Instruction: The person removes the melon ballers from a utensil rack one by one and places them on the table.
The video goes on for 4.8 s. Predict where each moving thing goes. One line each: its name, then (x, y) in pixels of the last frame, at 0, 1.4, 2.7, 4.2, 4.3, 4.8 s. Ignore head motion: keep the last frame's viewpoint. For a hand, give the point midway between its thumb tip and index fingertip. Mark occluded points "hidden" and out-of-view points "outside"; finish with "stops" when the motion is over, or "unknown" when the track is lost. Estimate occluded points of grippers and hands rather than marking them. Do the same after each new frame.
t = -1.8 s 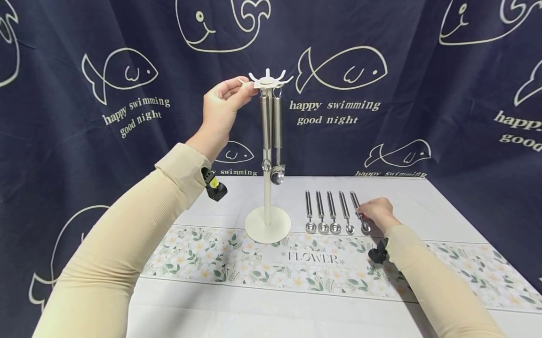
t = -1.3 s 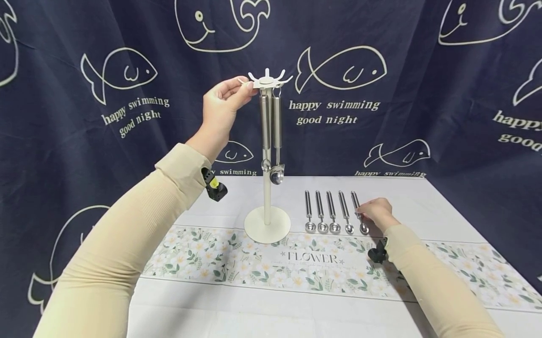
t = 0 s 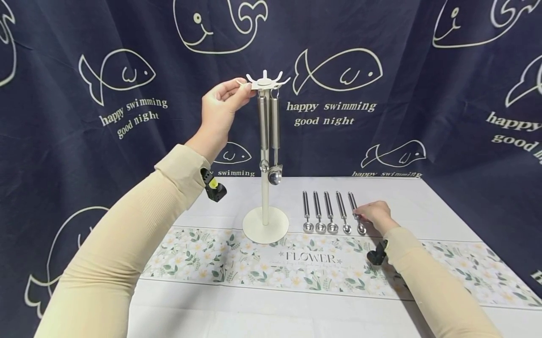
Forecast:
large steel scoop: (275, 139) (275, 139) (275, 139) (281, 136) (282, 136) (295, 137)
right hand: (364, 213) (356, 182) (299, 145) (287, 139) (288, 139) (301, 141)

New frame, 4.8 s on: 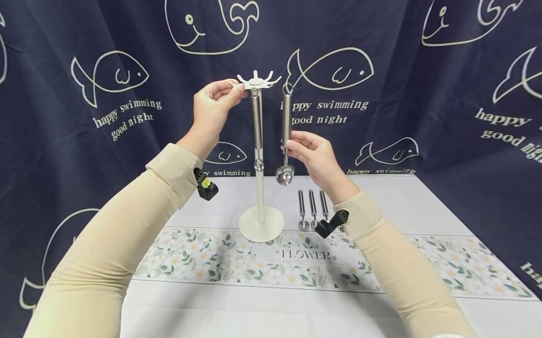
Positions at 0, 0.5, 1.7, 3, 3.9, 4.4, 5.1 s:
large steel scoop: (286, 136) (298, 143) (345, 163) (369, 188) (369, 195) (367, 198) (365, 204)
right hand: (293, 139) (305, 146) (351, 166) (376, 186) (374, 192) (372, 196) (372, 202)

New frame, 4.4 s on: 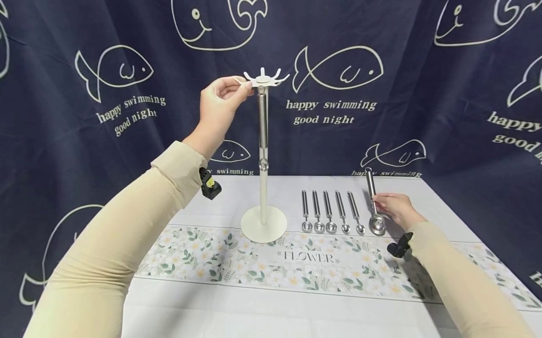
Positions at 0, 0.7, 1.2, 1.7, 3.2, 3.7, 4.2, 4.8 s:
right hand: (378, 199) (377, 205) (377, 206) (378, 206) (388, 199) (385, 190) (378, 180) (364, 162)

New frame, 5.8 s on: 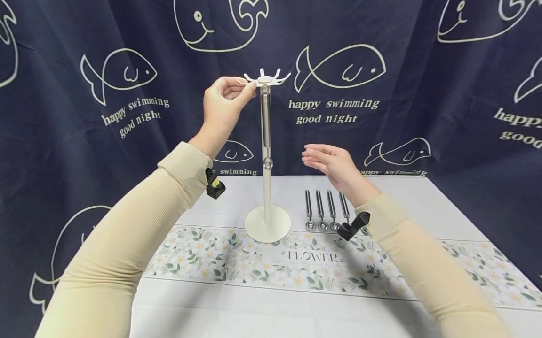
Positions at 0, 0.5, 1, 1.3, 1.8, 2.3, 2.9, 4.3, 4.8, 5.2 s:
small steel melon baller: (266, 130) (266, 130) (265, 130) (265, 128) (267, 128) (291, 132) (318, 136) (374, 160) (384, 168) (390, 178)
right hand: (311, 149) (279, 138) (271, 134) (272, 133) (274, 133) (297, 136) (322, 140) (380, 163) (392, 170) (399, 179)

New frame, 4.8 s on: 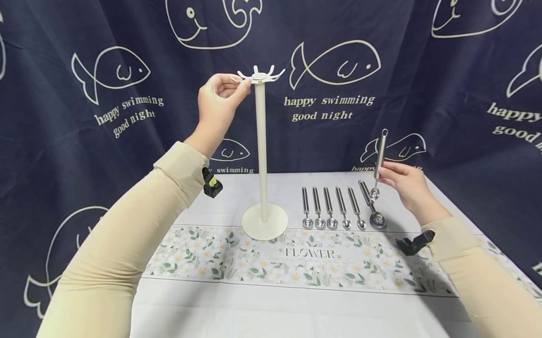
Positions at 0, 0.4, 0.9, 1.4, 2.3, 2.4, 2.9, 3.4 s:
small steel melon baller: (379, 164) (385, 175) (393, 190) (392, 203) (392, 208) stops
right hand: (387, 166) (394, 175) (399, 189) (397, 203) (402, 209) stops

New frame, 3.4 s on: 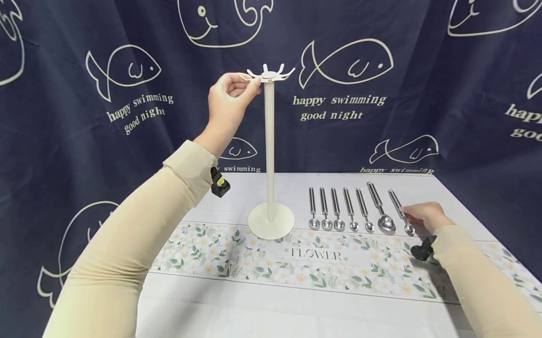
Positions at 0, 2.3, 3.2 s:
right hand: (411, 214) (421, 198) unknown

